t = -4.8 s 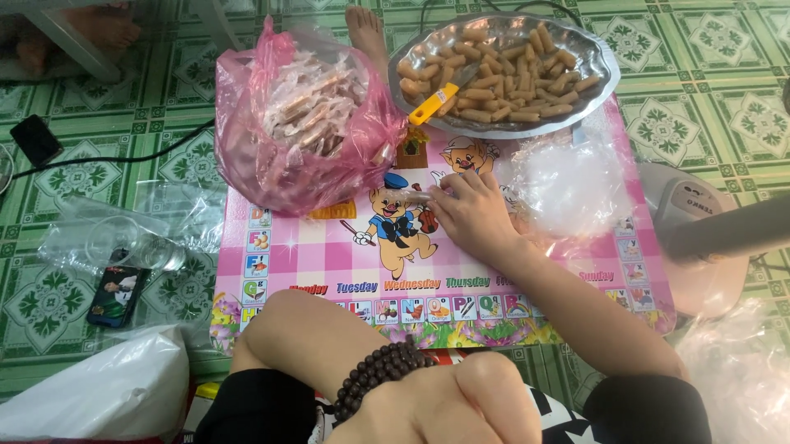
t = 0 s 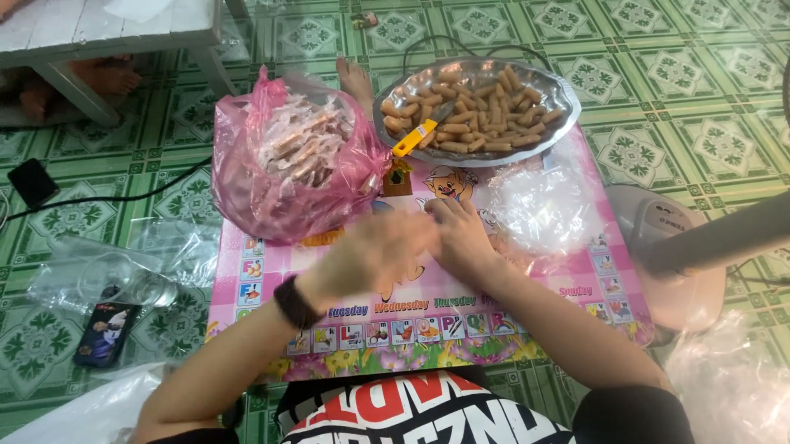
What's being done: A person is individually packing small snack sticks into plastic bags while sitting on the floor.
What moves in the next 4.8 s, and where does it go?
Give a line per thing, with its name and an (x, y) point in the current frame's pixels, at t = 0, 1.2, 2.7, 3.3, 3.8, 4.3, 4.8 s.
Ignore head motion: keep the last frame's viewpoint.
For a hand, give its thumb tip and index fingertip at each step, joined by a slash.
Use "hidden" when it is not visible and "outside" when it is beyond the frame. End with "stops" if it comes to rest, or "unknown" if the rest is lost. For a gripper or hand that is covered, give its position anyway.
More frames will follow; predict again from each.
snack stick in clear wrapper: hidden (409, 221) (406, 252) (404, 255) (406, 254) (407, 252) (408, 244)
left hand: (410, 262)/(430, 236) (392, 221)/(402, 218) (400, 224)/(394, 266) (418, 270)/(409, 222) (401, 227)/(399, 272) (419, 261)/(406, 235) (409, 238)/(395, 260)
right hand: (419, 227)/(420, 219) (422, 222)/(413, 214) (420, 251)/(406, 236) (422, 246)/(420, 260) (419, 251)/(405, 228) (417, 246)/(415, 250) (414, 244)/(400, 242)

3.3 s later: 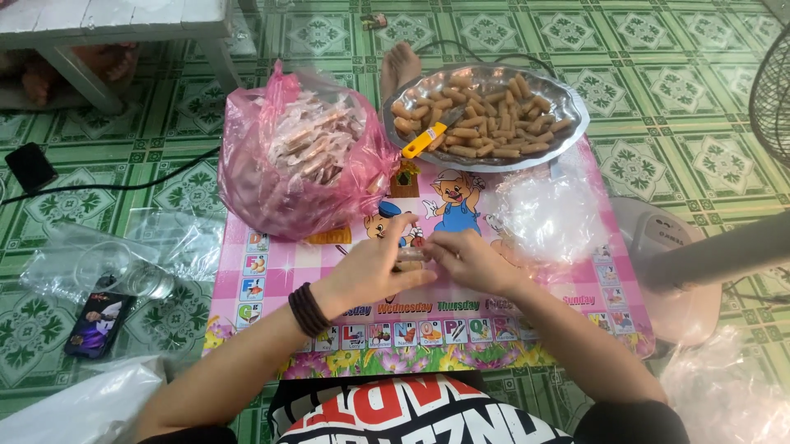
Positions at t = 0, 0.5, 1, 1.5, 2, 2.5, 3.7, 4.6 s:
snack stick in clear wrapper: (411, 255) (414, 254) (415, 252) (416, 245) (418, 245) (422, 236) (409, 231) (405, 233)
left hand: (426, 271)/(418, 222) (410, 227)/(406, 272) (426, 262)/(414, 235) (418, 238)/(403, 259) (412, 224)/(418, 247) (412, 243)/(426, 213) (397, 221)/(398, 247) (392, 222)/(412, 215)
right hand: (430, 247)/(427, 261) (428, 251)/(415, 228) (426, 247)/(423, 250) (423, 244)/(408, 242) (429, 241)/(419, 242) (439, 225)/(434, 250) (430, 234)/(418, 221) (431, 236)/(409, 227)

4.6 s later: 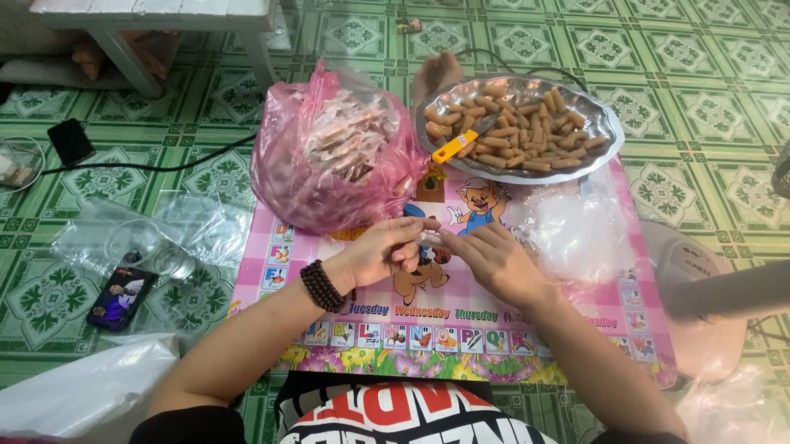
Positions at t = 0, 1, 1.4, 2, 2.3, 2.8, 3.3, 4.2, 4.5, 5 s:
snack stick in clear wrapper: (431, 237) (438, 244) (454, 254) (444, 255) (441, 250) (453, 251) (420, 194) hidden hidden hidden
left hand: (418, 225)/(438, 220) (425, 230)/(433, 256) (439, 268)/(468, 236) (430, 236)/(437, 265) (427, 234)/(443, 246) (436, 260)/(465, 234) (407, 214)/(423, 190) (471, 375)/(508, 340) (441, 270)/(455, 252) (420, 217)/(413, 191)
right hand: (459, 242)/(438, 232) (460, 242)/(447, 236) (463, 252)/(460, 274) (463, 263)/(446, 228) (458, 250)/(446, 240) (465, 237)/(464, 272) (467, 274)/(455, 278) (460, 255)/(459, 265) (460, 249)/(456, 233) (454, 250)/(451, 233)

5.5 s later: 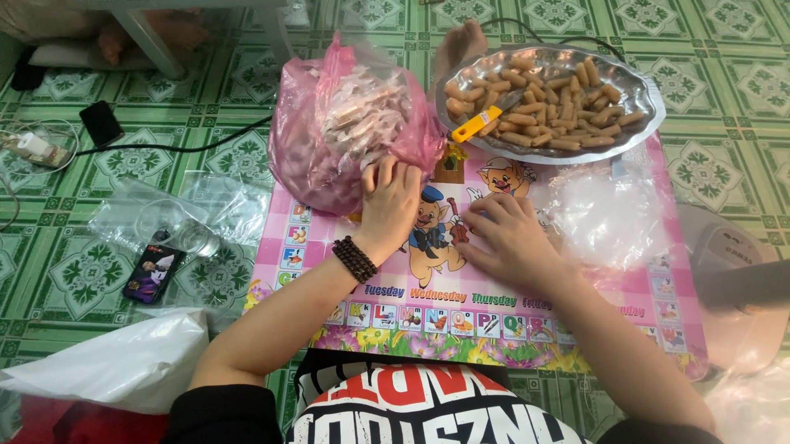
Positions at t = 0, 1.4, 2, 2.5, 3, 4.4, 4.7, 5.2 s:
brown snack stick: hidden (383, 144) (462, 221) (466, 227) (467, 229) (454, 222) (466, 222) (470, 215)
small clear plastic wrapper: hidden hidden hidden hidden hidden (461, 245) (472, 208) (467, 204)
left hand: (422, 178)/(415, 175) (378, 153)/(386, 138) (456, 230)/(462, 209) (459, 231)/(469, 222) (458, 231)/(466, 228) (446, 223)/(449, 189) (459, 234)/(465, 228) (467, 238)/(468, 215)
right hand: (456, 247)/(462, 219) (520, 198)/(533, 195) (546, 180)/(537, 175) (541, 197)/(538, 184) (539, 180)/(536, 174) (478, 237)/(471, 237) (491, 213)/(491, 219) (479, 224)/(472, 201)

